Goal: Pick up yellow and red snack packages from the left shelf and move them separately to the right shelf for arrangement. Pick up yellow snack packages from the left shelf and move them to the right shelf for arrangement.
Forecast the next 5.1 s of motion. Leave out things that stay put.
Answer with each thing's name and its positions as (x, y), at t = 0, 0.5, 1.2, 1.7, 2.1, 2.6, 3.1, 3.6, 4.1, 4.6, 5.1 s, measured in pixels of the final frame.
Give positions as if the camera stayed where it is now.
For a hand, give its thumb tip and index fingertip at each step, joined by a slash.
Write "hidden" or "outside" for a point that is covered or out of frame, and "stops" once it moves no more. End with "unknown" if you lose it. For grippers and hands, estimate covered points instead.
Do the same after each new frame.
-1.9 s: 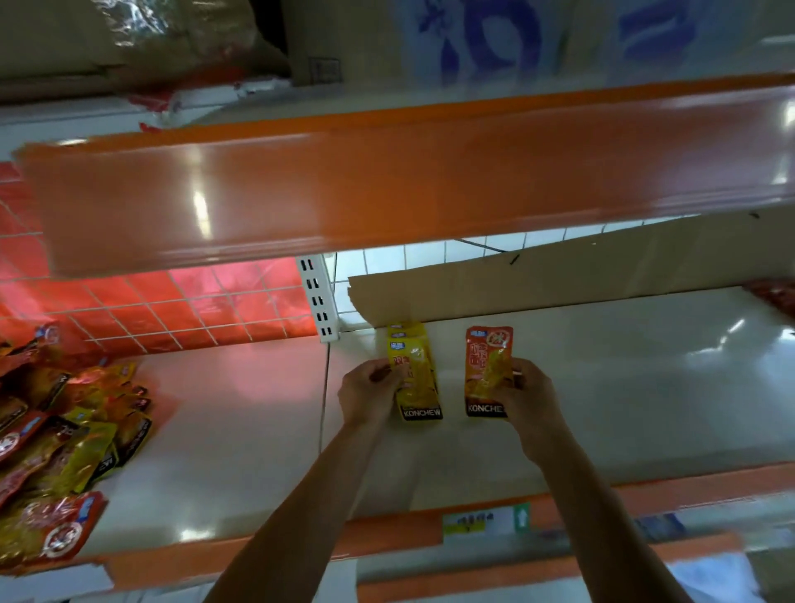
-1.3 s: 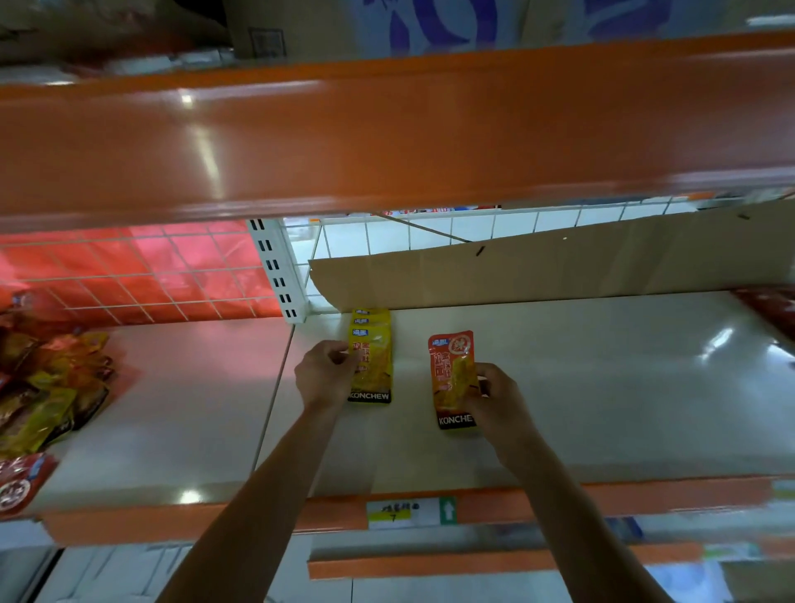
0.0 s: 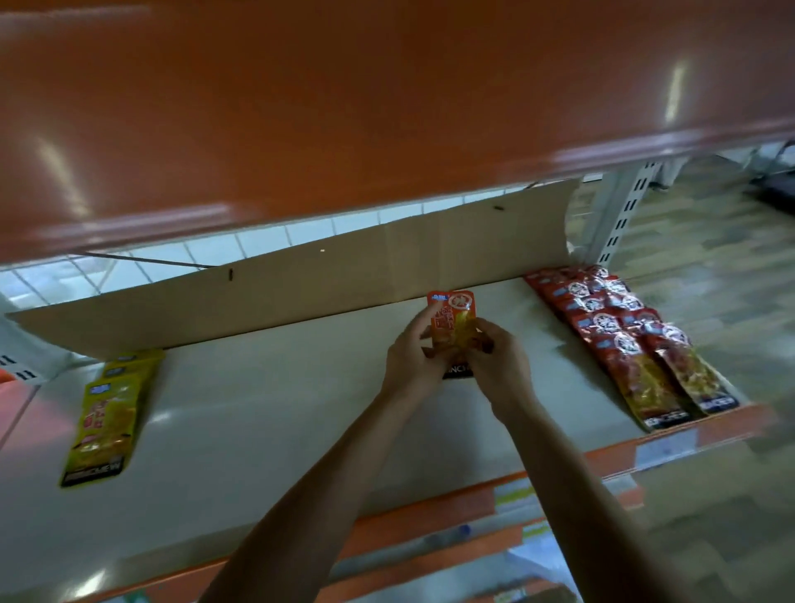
red snack packet: (452, 332) (511, 325) (523, 299) stops
red snack packet: hidden hidden hidden hidden hidden hidden hidden hidden outside outside (24, 437)
left hand: (459, 345)/(436, 298) (526, 340)/(503, 310) (535, 310)/(511, 295) (498, 316)/(483, 297) (326, 378)/(314, 347) outside outside outside outside outside outside
right hand: (471, 352)/(457, 327) (566, 327)/(554, 301) (564, 319)/(548, 299) (520, 330)/(511, 302) (346, 384)/(335, 352) outside outside outside outside outside (31, 485)/(35, 446)

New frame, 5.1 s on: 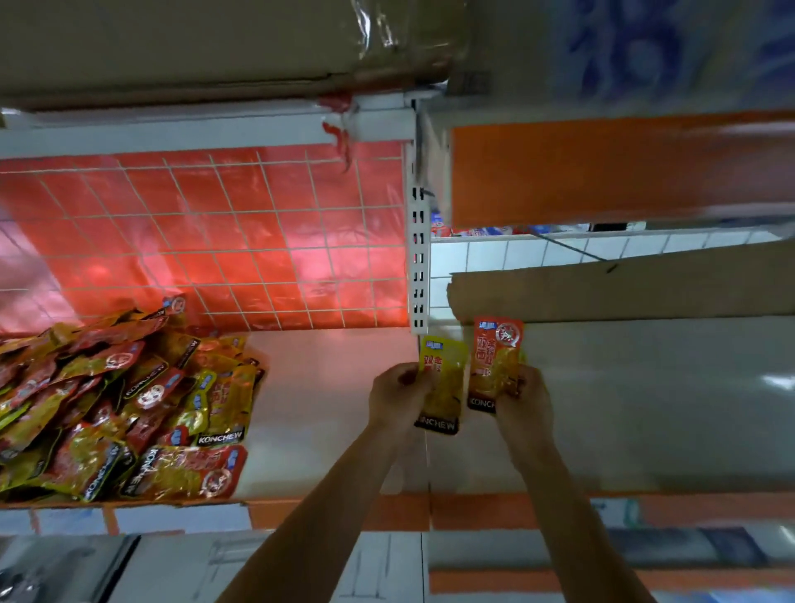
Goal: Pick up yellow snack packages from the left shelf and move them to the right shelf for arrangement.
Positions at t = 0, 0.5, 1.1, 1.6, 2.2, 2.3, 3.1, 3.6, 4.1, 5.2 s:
yellow snack packet: (441, 383) (514, 384) (512, 387) (520, 387) (514, 390) stops
red snack packet: (494, 364) (592, 361) (600, 362) (605, 372) (677, 381) (691, 382) outside outside outside outside
left hand: (441, 372)/(435, 370) (515, 379)/(504, 375) (505, 377)/(497, 375) (523, 375)/(504, 357) (665, 384)/(638, 362) (685, 386)/(655, 362) outside outside outside (766, 356)/(748, 343)
right hand: (505, 401)/(501, 373) (582, 393)/(577, 376) (600, 393)/(597, 369) (610, 399)/(596, 372) (679, 402)/(666, 381) (694, 405)/(680, 384) outside outside outside outside/(777, 334)

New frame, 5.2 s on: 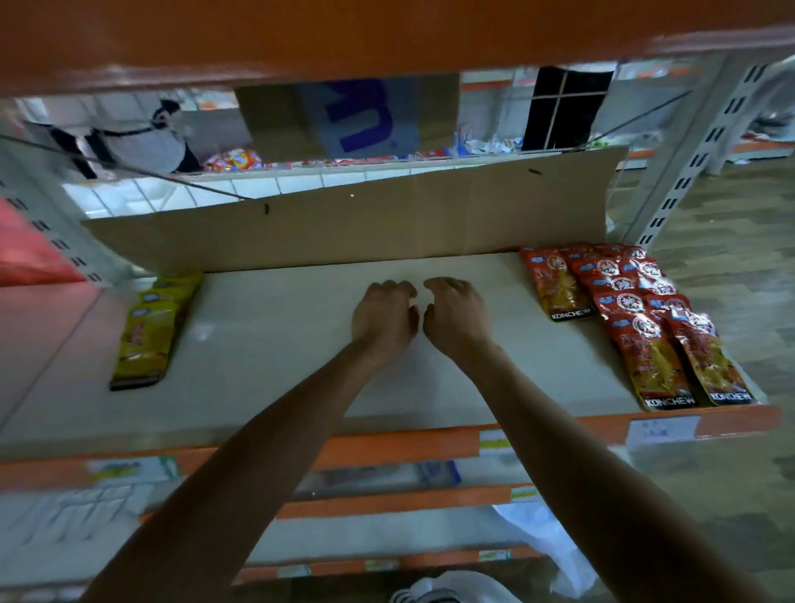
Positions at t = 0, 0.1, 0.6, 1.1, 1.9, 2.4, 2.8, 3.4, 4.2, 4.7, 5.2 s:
yellow snack packet: outside outside outside outside outside outside outside outside outside outside (77, 341)
left hand: (411, 300)/(411, 286) (367, 308)/(367, 292) (83, 375)/(90, 353) outside outside outside outside outside outside outside (22, 324)/(35, 321)
right hand: (429, 306)/(428, 276) (388, 312)/(386, 283) (113, 387)/(118, 353) outside outside outside outside outside outside outside/(27, 314) (89, 331)/(96, 309)

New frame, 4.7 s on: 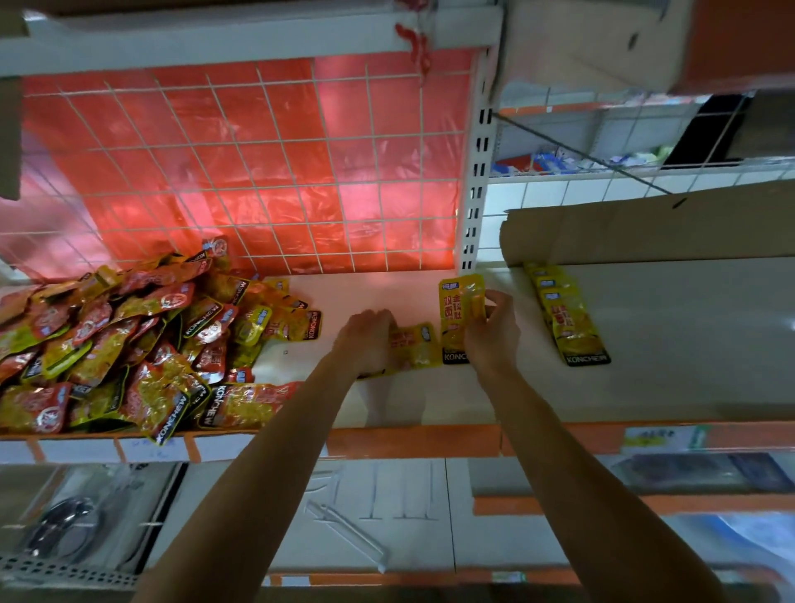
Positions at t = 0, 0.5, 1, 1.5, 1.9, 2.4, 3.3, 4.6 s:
yellow snack packet: (461, 318) (557, 317) (587, 349) (592, 341) hidden hidden hidden hidden
yellow snack packet: (401, 348) (497, 313) (527, 312) (552, 340) (575, 359) (577, 360) (583, 363) (583, 363)
left hand: (411, 369)/(391, 330) (498, 299)/(486, 299) (505, 304)/(514, 304) (536, 334)/(540, 333) (563, 351)/(563, 351) (567, 351)/(554, 341) (426, 329)/(414, 315) (271, 331)/(272, 326)
right hand: (476, 290)/(485, 291) (578, 307)/(565, 288) (609, 337)/(596, 316) (598, 329)/(590, 312) (601, 326)/(592, 316) (614, 327)/(596, 314) (443, 325)/(433, 308) (303, 326)/(326, 304)

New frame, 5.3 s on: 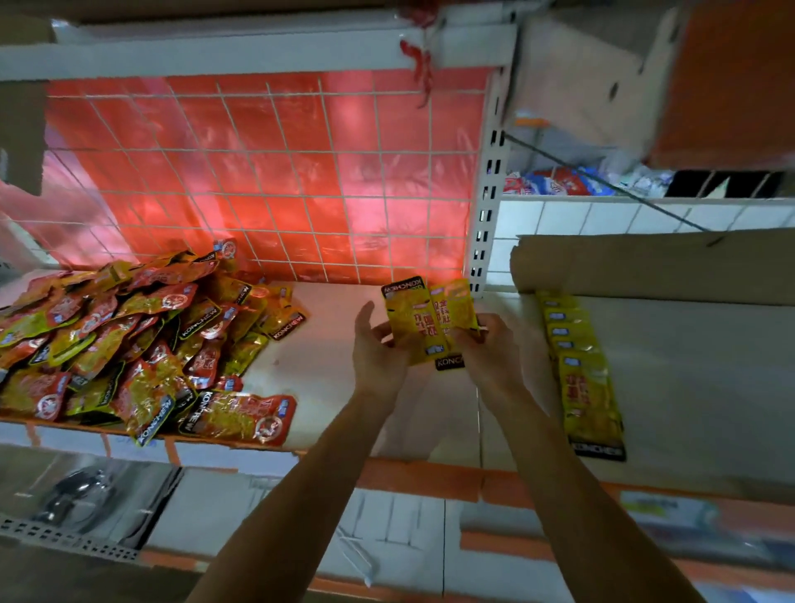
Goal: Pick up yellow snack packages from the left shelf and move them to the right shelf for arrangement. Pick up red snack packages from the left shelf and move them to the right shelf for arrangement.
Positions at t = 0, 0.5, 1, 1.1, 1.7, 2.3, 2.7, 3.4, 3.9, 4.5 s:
yellow snack packet: (453, 323) (566, 341) (602, 405) (599, 413) (596, 424) stops
yellow snack packet: (411, 320) (501, 327) (522, 332) (522, 335) (518, 335) (522, 340) (522, 319) stops
red snack packet: (238, 416) (238, 416) (238, 416) (238, 416) (238, 416) (238, 416) (238, 416) (238, 416) (238, 416) (239, 370)
left hand: (413, 339)/(371, 306) (492, 338)/(493, 320) (517, 331)/(510, 329) (518, 330)/(511, 330) (507, 335)/(505, 331) (527, 344)/(516, 332) (525, 321)/(517, 336) (460, 334)/(454, 315) (266, 351)/(245, 332) (162, 330)/(150, 290)
right hand: (454, 326)/(463, 317) (575, 348)/(572, 347) (614, 416)/(619, 411) (613, 425)/(618, 421) (611, 422)/(632, 421) (608, 359)/(602, 352) (598, 344)/(590, 336) (481, 338)/(475, 325) (287, 389)/(290, 362) (254, 392)/(270, 354)

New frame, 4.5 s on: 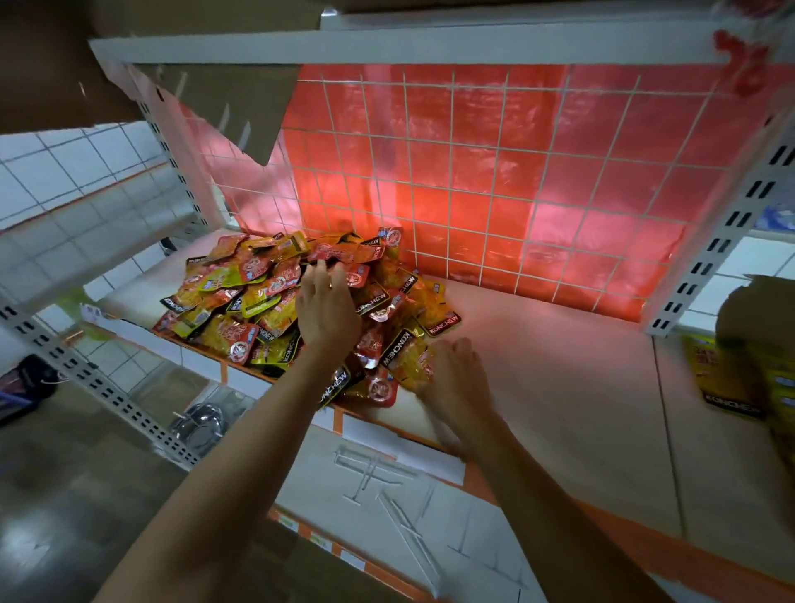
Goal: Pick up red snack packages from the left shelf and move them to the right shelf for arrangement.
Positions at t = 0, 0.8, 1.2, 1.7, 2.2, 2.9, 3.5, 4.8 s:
red snack packet: (414, 361) (523, 338) (765, 410) outside outside hidden hidden outside
red snack packet: (340, 275) (472, 290) (642, 341) outside outside outside outside outside
left hand: (337, 305)/(333, 266) (450, 276)/(446, 279) (664, 345)/(646, 362) outside outside outside outside outside
right hand: (414, 383)/(431, 349) (514, 362)/(535, 332) (751, 409)/(787, 407) outside outside unknown

